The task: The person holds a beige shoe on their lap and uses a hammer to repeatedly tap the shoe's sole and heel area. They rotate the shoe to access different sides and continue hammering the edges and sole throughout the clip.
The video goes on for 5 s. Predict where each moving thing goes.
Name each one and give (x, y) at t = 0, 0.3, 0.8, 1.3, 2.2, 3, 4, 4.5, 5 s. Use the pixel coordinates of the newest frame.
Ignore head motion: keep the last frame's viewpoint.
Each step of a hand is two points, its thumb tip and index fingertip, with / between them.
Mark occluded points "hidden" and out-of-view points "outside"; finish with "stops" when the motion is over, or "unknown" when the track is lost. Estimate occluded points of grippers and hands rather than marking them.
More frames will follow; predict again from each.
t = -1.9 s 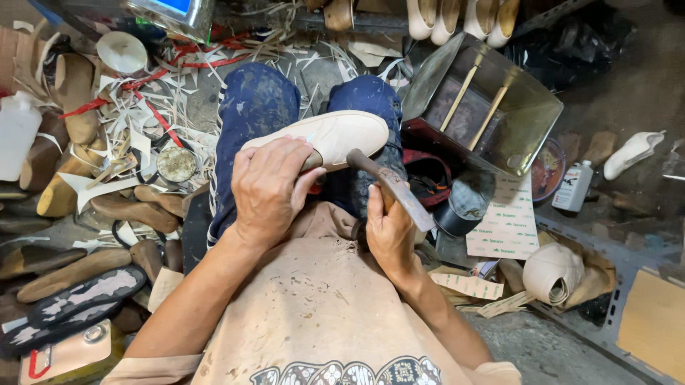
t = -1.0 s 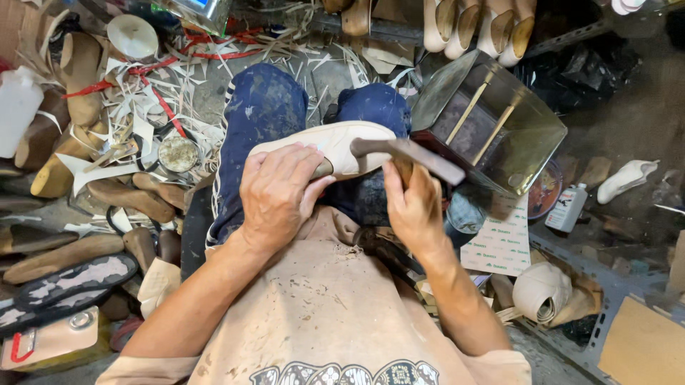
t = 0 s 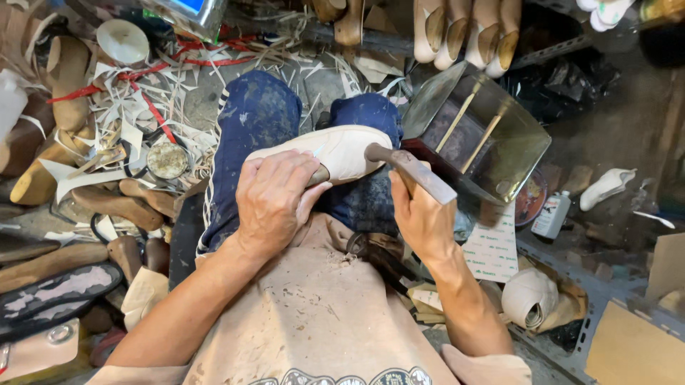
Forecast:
beige shoe on a wooden last: (326, 155) (325, 149) (296, 149) (302, 142) (307, 157) (308, 164) (315, 173) (321, 169) (378, 189)
wooden-handled hammer: (411, 173) (440, 155) outside outside stops
black-handled metal pincers: (377, 260) (377, 260) (377, 260) (382, 257) (396, 236) (395, 210) (377, 203) (373, 184) (421, 215)
left hand: (331, 181)/(319, 163) (334, 185)/(321, 166) (294, 175)/(285, 148) (271, 117)/(322, 110) (280, 129)/(326, 126) (286, 139)/(329, 127) (315, 125)/(302, 94) (323, 144)/(329, 102) (381, 202)/(395, 160)
right hand: (392, 163)/(399, 163) (415, 150)/(426, 153) outside (389, 248)/(399, 254) (396, 223)/(385, 214) (394, 206)/(384, 201) (369, 216)/(360, 198) (376, 209)/(361, 214) (451, 248)/(445, 215)

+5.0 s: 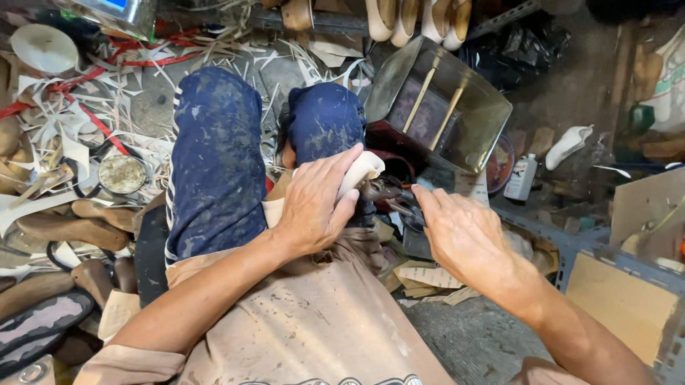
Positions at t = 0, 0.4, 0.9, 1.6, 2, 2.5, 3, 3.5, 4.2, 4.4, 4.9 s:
beige shoe on a wooden last: (348, 180) (339, 170) (297, 168) (313, 170) (319, 168) (298, 170) (327, 170) (330, 168) (319, 164) (318, 166) (310, 180)
black-handled metal pincers: (394, 201) (377, 210) (354, 199) (355, 184) (373, 193) (378, 221) (373, 197) (378, 212) (365, 191) (375, 196) (351, 213)
left hand: (353, 193)/(361, 148) (331, 185)/(336, 143) (286, 128)/(278, 121) (303, 147)/(301, 148) (314, 154)/(313, 158) (296, 160)/(279, 101) (332, 193)/(342, 137) (336, 186)/(338, 139) (326, 184)/(328, 129) (327, 182)/(328, 133) (306, 203)/(322, 155)
right hand: (428, 228)/(419, 196) (395, 236)/(393, 211) (367, 215)/(358, 208) (364, 200)/(354, 218) (377, 208)/(368, 220) (379, 245)/(374, 218) (379, 218)/(353, 213) (394, 234)/(380, 229) (371, 203)/(348, 201) (373, 212)/(374, 239) (349, 224)/(349, 231)

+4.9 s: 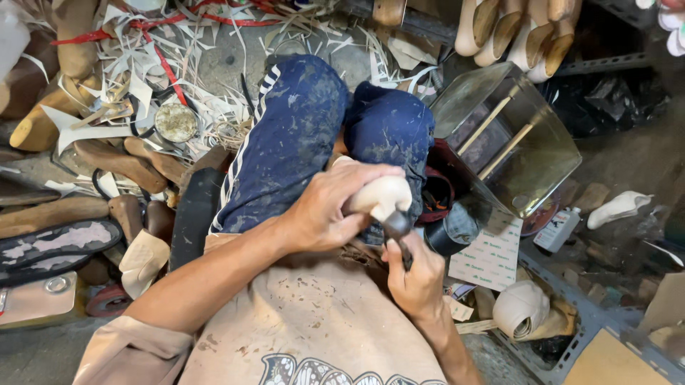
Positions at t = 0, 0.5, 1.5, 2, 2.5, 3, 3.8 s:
beige shoe on a wooden last: (375, 195) (351, 214) (362, 196) (360, 176) (405, 187) (402, 196) (353, 167)
black-handled metal pincers: (399, 233) (387, 282) (397, 246) (425, 203) (442, 244) (452, 256) (449, 186)
left hand: (362, 215)/(395, 174) (361, 264)/(364, 210) (358, 238)/(384, 205) (373, 132)/(385, 107) (406, 197)/(430, 163) (414, 209)/(437, 173) (348, 129)/(371, 96)
right hand: (394, 244)/(391, 249) (365, 279)/(398, 254) (394, 251)/(383, 245) (416, 226)/(401, 216) (447, 268)/(424, 257) (454, 269)/(433, 271) (453, 183)/(444, 166)

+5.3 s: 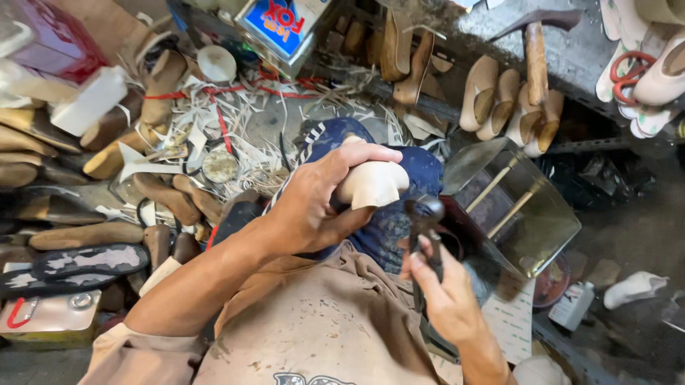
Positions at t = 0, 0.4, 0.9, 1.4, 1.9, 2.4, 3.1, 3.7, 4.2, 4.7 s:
beige shoe on a wooden last: (366, 180) (371, 197) (379, 203) (382, 193) (369, 162) (363, 176) (385, 186) (379, 220) (376, 204) (373, 213)
wooden-handled hammer: (535, 48) (535, 48) (535, 48) (535, 48) (535, 48) (535, 48) (535, 48) (535, 48) (527, 60) (454, 161)
black-handled metal pincers: (425, 235) (404, 265) (422, 289) (421, 275) (403, 225) (397, 244) (416, 247) (401, 293) stops
left hand: (370, 205)/(391, 158) (384, 222)/(397, 184) (389, 235)/(410, 211) (382, 223)/(413, 194) (380, 188)/(396, 147) (371, 203)/(396, 171) (402, 216)/(413, 184) (380, 287)/(387, 277) (401, 267)/(401, 228) (394, 178)/(397, 146)
right hand: (416, 259)/(404, 269) (398, 294)/(383, 259) (420, 311)/(400, 290) (415, 293)/(396, 283) (390, 236)/(378, 227) (388, 256)/(375, 257) (402, 256)/(394, 266) (535, 139)/(538, 115) (539, 59)/(543, 61) (442, 205)/(438, 202)

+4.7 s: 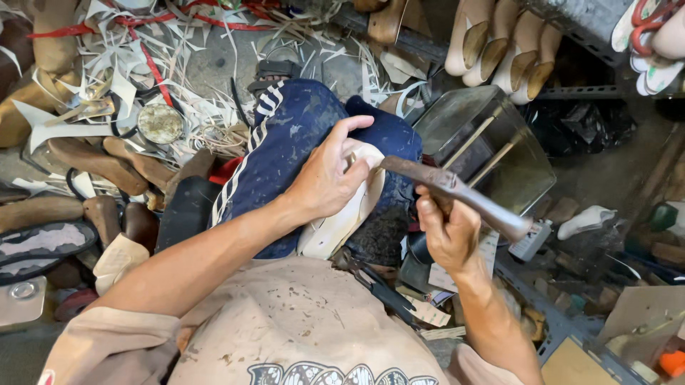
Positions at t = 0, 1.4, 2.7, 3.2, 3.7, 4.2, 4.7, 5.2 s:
beige shoe on a wooden last: (345, 205) (347, 205) (348, 184) (344, 180) (311, 143) (319, 148) (345, 190) (345, 194)
wooden-handled hammer: (447, 192) (429, 219) (486, 264) (618, 240) outside (654, 114) stops
left hand: (368, 165)/(371, 121) (360, 147)/(371, 118) (338, 258)/(346, 250) (336, 196)/(335, 166) (280, 101)/(333, 101) (293, 115)/(327, 105) (331, 150)/(314, 109) (329, 162)/(315, 124)
right hand: (423, 195)/(419, 190) (409, 212)/(415, 211) (438, 238)/(434, 231) (524, 186)/(527, 169) outside (423, 217)/(421, 199) (360, 279)/(375, 242) (366, 270)/(376, 239)

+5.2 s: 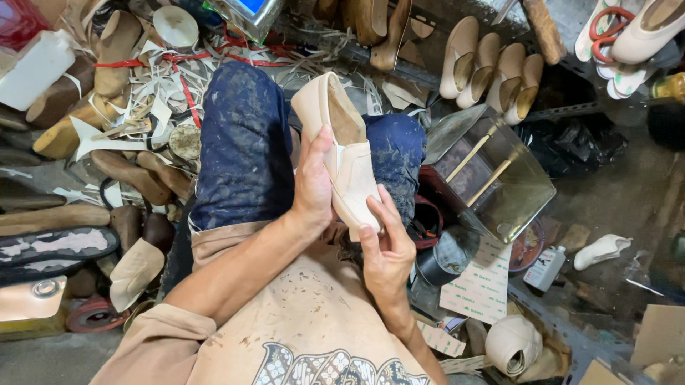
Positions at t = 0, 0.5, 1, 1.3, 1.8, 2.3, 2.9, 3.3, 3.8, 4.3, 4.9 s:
beige shoe on a wooden last: (344, 156) (331, 154) (336, 166) (346, 173) (382, 162) (383, 166) (372, 170) (377, 174) (376, 176) (377, 178) (378, 185)
black-handled metal pincers: (353, 252) (369, 257) (438, 261) (428, 220) (411, 198) (417, 196) (420, 256) (407, 221) (406, 215) (418, 210) (425, 221)
left hand: (330, 127)/(319, 102) (309, 116)/(352, 128) (308, 188)/(331, 183) (361, 142)/(348, 105) (380, 158)/(379, 155) (382, 165)/(382, 165) (378, 183)/(383, 147) (372, 198)/(395, 154) (365, 198)/(396, 152) (378, 196)/(398, 156) (376, 205)/(404, 177)
right hand: (363, 224)/(372, 197) (384, 271)/(390, 260) (426, 262)/(410, 240) (414, 231)/(402, 248) (416, 217)/(398, 212) (424, 210)/(410, 223) (413, 260)/(390, 266) (409, 243)/(395, 228) (415, 230)/(390, 223) (425, 231)/(413, 243) (442, 251)/(431, 218)

